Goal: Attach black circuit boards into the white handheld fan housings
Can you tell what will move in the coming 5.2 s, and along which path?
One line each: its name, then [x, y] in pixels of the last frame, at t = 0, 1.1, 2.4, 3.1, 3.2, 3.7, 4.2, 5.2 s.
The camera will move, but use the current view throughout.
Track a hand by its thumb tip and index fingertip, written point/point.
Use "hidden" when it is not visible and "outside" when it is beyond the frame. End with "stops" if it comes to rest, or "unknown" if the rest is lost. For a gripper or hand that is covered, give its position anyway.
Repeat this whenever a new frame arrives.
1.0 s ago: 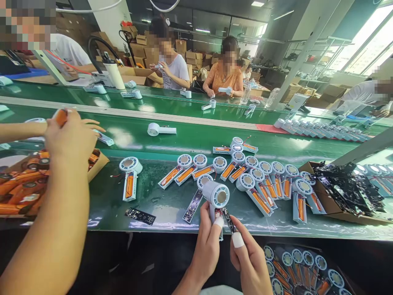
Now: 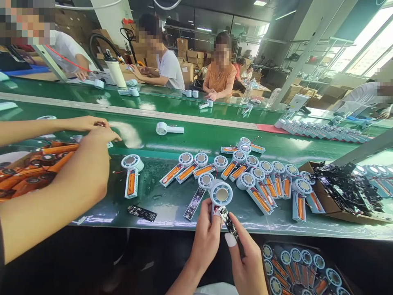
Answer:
black circuit board: [228, 223] [228, 218] [226, 213] stops
left hand: [219, 209]/[221, 203] [220, 201]/[223, 204] [229, 204]/[231, 202] [198, 212]/[202, 201] [197, 213]/[201, 201] [202, 213]/[204, 196] stops
right hand: [231, 238]/[229, 216] [239, 236]/[239, 211] [231, 222]/[230, 204] [228, 219]/[227, 204] [228, 220]/[227, 204] [225, 219]/[227, 199] [225, 215]/[226, 200] [224, 214]/[226, 200]

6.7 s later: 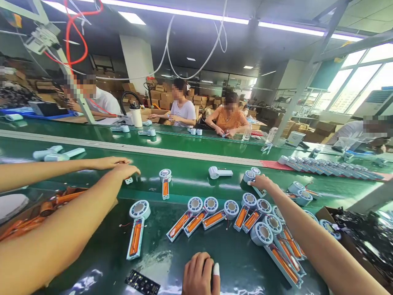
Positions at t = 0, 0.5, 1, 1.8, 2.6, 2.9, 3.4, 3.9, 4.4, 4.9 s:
white handheld fan housing: [257, 180] [300, 209] stops
black circuit board: [260, 188] [305, 215] stops
white fan housing with circuit board: [252, 182] [291, 204] stops
white handheld fan housing: [219, 173] [226, 173] [240, 193] [251, 248] stops
white handheld fan housing: [165, 182] [165, 182] [176, 181] hidden [235, 251] [235, 251] [234, 257] [231, 268] stops
black circuit board: hidden hidden hidden hidden hidden [229, 280] [216, 268] [216, 277] [212, 270] [220, 278]
right hand: [250, 181]/[251, 176] [224, 176]/[225, 171] [237, 200]/[237, 195] [323, 268]/[310, 250] [360, 235]/[345, 226] outside [238, 264]/[227, 263] [234, 280]/[226, 265] [232, 273]/[226, 277] [233, 275]/[229, 288]

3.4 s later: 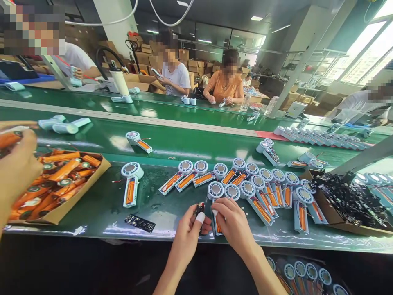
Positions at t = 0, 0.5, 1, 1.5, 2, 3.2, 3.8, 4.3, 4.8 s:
white handheld fan housing: [216, 205] [214, 212] [214, 212] [214, 212] [213, 213] stops
black circuit board: [200, 211] [199, 218] [196, 213] [203, 219] [203, 217] [199, 219] [197, 216] [196, 219] [198, 219]
left hand: [207, 212]/[207, 208] [207, 216]/[209, 212] [204, 214]/[206, 221] [201, 225]/[207, 225] [200, 221]/[208, 225] [193, 229]/[204, 215] [200, 217]/[203, 225] [198, 222]/[200, 216] [198, 224]/[201, 215]
right hand: [219, 209]/[210, 208] [215, 220]/[208, 210] [213, 215]/[208, 218] [214, 217]/[210, 225] [211, 215]/[205, 217] [206, 211]/[204, 214] [207, 219]/[199, 221] [208, 215]/[203, 219] [209, 215]/[203, 219]

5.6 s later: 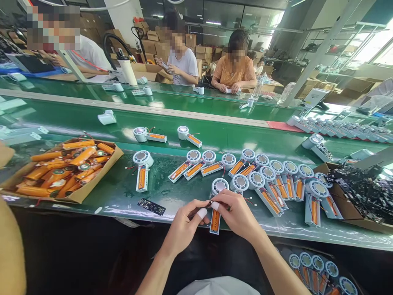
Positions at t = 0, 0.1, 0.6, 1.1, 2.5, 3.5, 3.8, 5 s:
white handheld fan housing: [218, 203] [219, 203] [218, 203] [217, 205] [220, 204] [203, 202] [202, 199] [206, 201]
black circuit board: [205, 206] [206, 204] [204, 207] [203, 207] [230, 227] [220, 200] [208, 213] [213, 207]
left hand: [207, 210]/[211, 206] [207, 209]/[210, 204] [198, 218]/[210, 200] [198, 214]/[204, 197] [206, 211]/[213, 203] [205, 203]/[207, 196] [202, 202]/[203, 194] [202, 204]/[202, 196]
right hand: [215, 203]/[208, 206] [216, 202]/[208, 204] [225, 209]/[216, 211] [214, 201]/[209, 201] [217, 203]/[215, 201] [218, 204]/[218, 194] [214, 220]/[221, 231] [215, 214]/[212, 202]

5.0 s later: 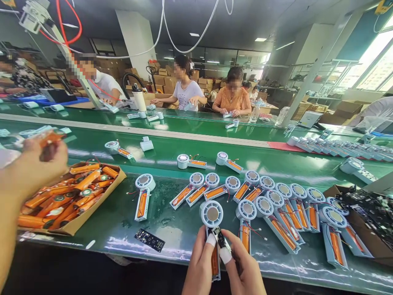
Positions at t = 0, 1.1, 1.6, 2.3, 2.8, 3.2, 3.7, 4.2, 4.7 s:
white handheld fan housing: [246, 225] [246, 225] [246, 225] [246, 225] [247, 228] [244, 239] stops
white handheld fan housing: [212, 232] [212, 226] [216, 223] [208, 217] stops
black circuit board: [220, 239] [214, 244] [215, 229] [203, 227] [195, 226] stops
black circuit board: hidden hidden hidden [316, 195] [226, 243] [218, 246] [224, 236] [227, 241] [231, 241]
left hand: [207, 236]/[207, 225] [218, 233]/[214, 234] [220, 226]/[215, 228] [227, 239]/[224, 218] [221, 252]/[226, 249] [219, 253]/[220, 241] [237, 241]/[235, 249] [232, 243]/[234, 257] [229, 247]/[236, 257]

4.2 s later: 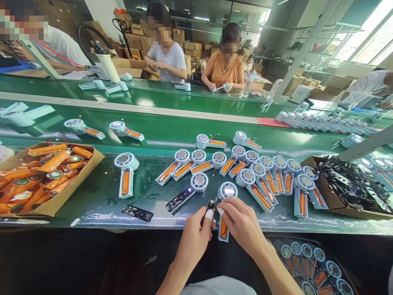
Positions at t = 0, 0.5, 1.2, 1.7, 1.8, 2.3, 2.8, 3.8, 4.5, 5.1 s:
black circuit board: [209, 210] [213, 210] [215, 210] [208, 210] [208, 211] [205, 213] [206, 213] [202, 218] [204, 217] [205, 215]
left hand: [213, 212]/[215, 222] [211, 215]/[217, 222] [209, 214]/[222, 211] [205, 214]/[211, 201] [204, 219]/[211, 199] [195, 225]/[217, 210] [204, 217]/[211, 208] [208, 215]/[217, 210] [199, 221]/[215, 203] [194, 227]/[217, 213]
right hand: [224, 208]/[216, 210] [223, 207]/[217, 210] [223, 207]/[216, 209] [246, 207]/[235, 202] [249, 217]/[233, 209] [229, 206]/[224, 205] [222, 206]/[217, 208] [219, 209]/[211, 209] [243, 218]/[236, 210] [223, 213]/[217, 215]

